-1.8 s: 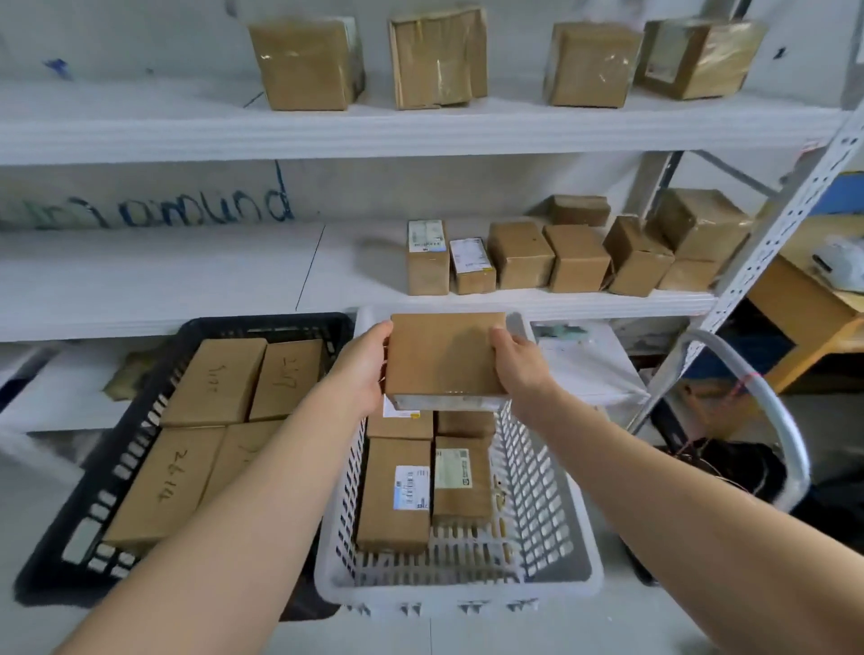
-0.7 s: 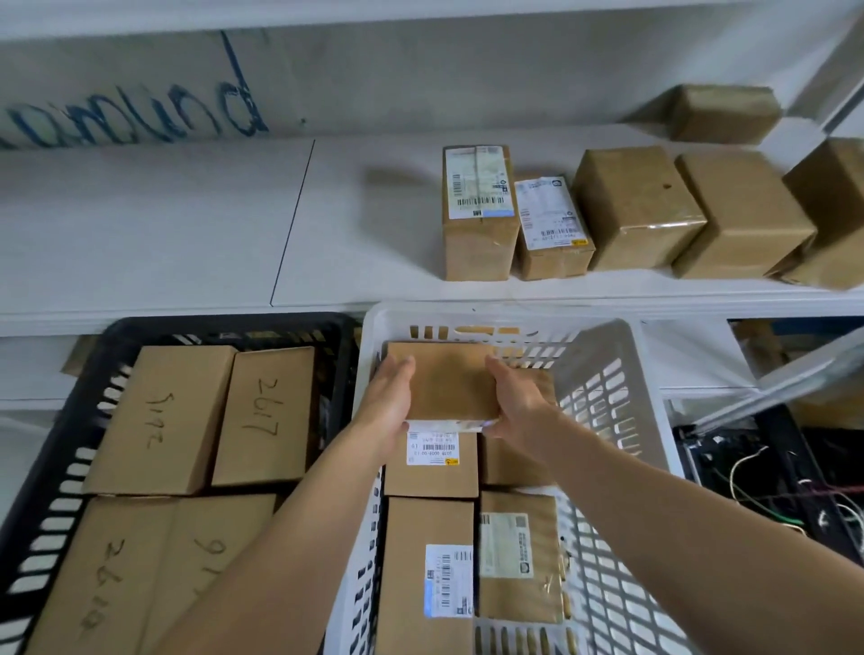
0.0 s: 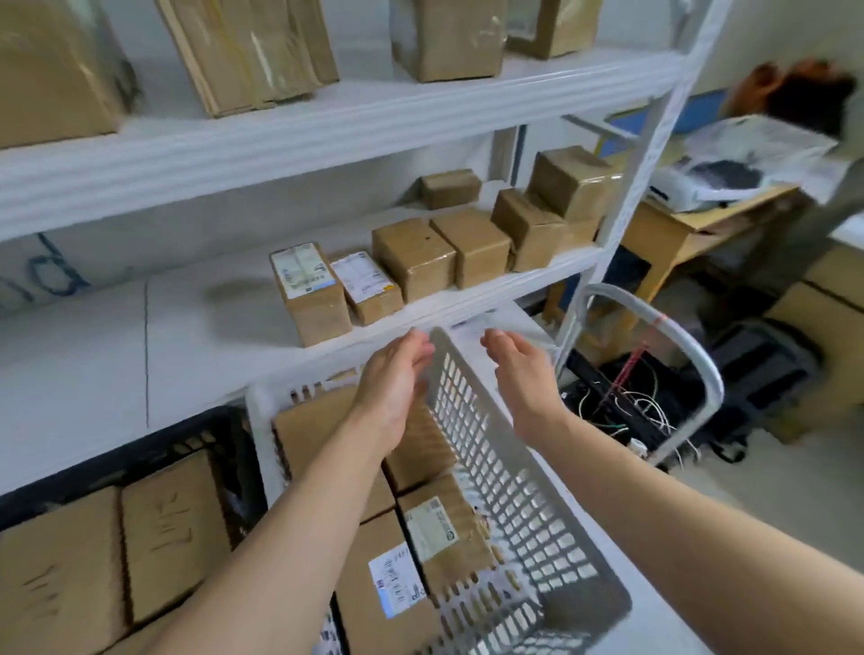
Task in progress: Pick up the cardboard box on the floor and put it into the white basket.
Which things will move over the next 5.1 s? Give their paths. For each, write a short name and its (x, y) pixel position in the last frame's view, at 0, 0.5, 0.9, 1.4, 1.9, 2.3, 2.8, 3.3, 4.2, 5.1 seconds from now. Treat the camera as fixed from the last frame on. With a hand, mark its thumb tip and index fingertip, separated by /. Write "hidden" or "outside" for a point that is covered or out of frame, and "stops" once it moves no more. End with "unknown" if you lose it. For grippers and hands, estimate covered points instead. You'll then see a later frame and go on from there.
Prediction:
cardboard box with small dark mark: hidden hidden outside outside outside outside outside outside hidden (559, 598)
left hand: (424, 331)/(436, 335) outside unknown
right hand: (494, 336)/(476, 343) outside unknown

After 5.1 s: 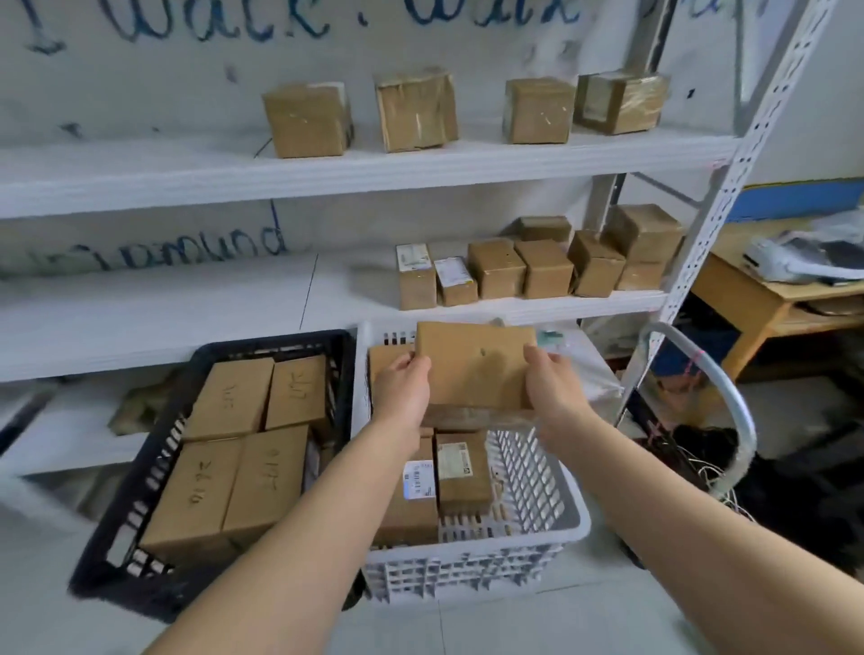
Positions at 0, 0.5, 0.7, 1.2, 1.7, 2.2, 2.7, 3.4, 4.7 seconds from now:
cardboard box with small dark mark: (475, 373) (422, 395) (415, 406) (409, 407) (402, 405) stops
left hand: (425, 364)/(442, 361) (382, 373)/(382, 377) (381, 384)/(385, 389) (385, 381)/(375, 372) (468, 335)/(472, 329) outside unknown
right hand: (534, 348)/(529, 359) (454, 363)/(458, 377) (440, 377)/(444, 391) (429, 393)/(428, 398) (498, 357)/(491, 357) outside unknown

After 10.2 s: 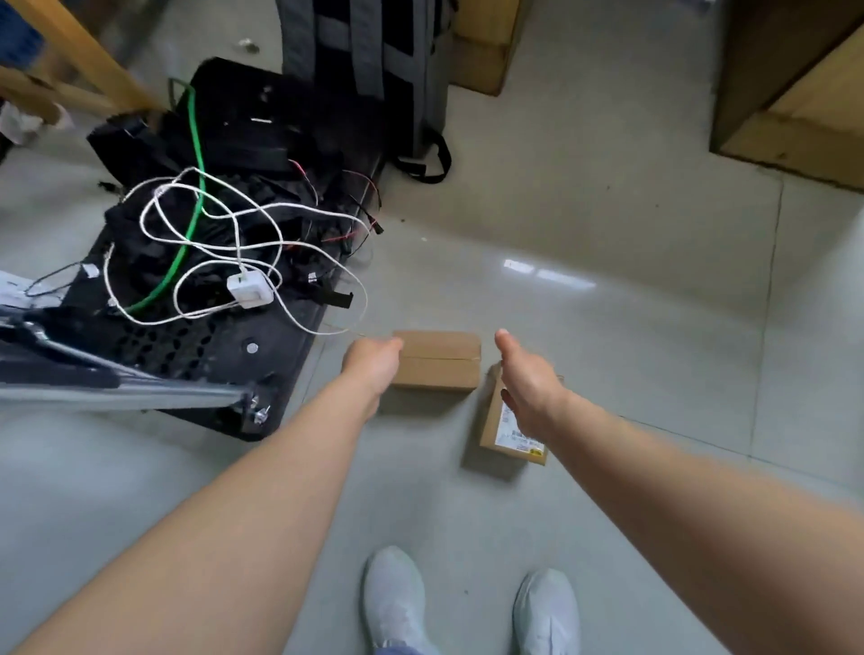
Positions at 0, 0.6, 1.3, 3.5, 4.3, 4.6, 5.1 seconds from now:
cardboard box with center seam and label: (436, 361) (438, 342) hidden hidden hidden hidden hidden
left hand: (397, 344)/(392, 352) (384, 307)/(398, 327) unknown
right hand: (498, 334)/(498, 359) (484, 306)/(483, 330) unknown

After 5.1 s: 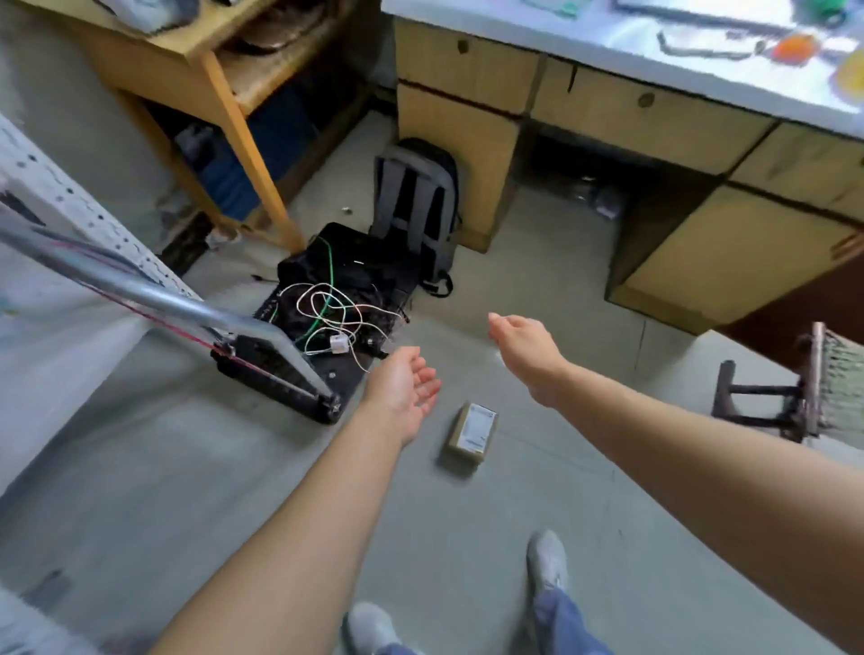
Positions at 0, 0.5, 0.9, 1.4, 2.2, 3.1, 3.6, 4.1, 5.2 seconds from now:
cardboard box with large white label: (473, 431) (473, 431) (474, 432) (449, 406) outside outside outside outside outside
left hand: (419, 351)/(432, 361) (449, 432)/(455, 433) (451, 430)/(460, 432) (397, 399)/(412, 411) outside outside outside outside outside
right hand: (494, 312)/(487, 339) (480, 387)/(485, 401) (471, 400)/(478, 411) (459, 346)/(471, 366) outside outside outside outside outside

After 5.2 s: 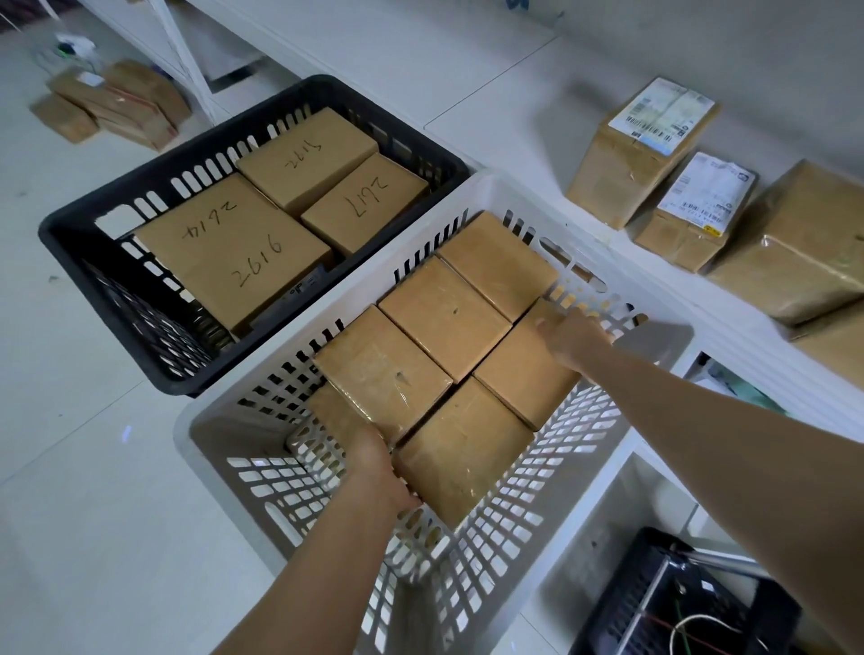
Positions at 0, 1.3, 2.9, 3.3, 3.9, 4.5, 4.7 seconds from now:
left hand: (382, 427)/(407, 430) (340, 389)/(357, 390) unknown
right hand: (540, 318)/(577, 311) (511, 268)/(538, 256) (216, 116)/(248, 128) (245, 167)/(270, 181) (286, 234)/(301, 262) (302, 243)/(324, 283) (340, 194)/(377, 233)

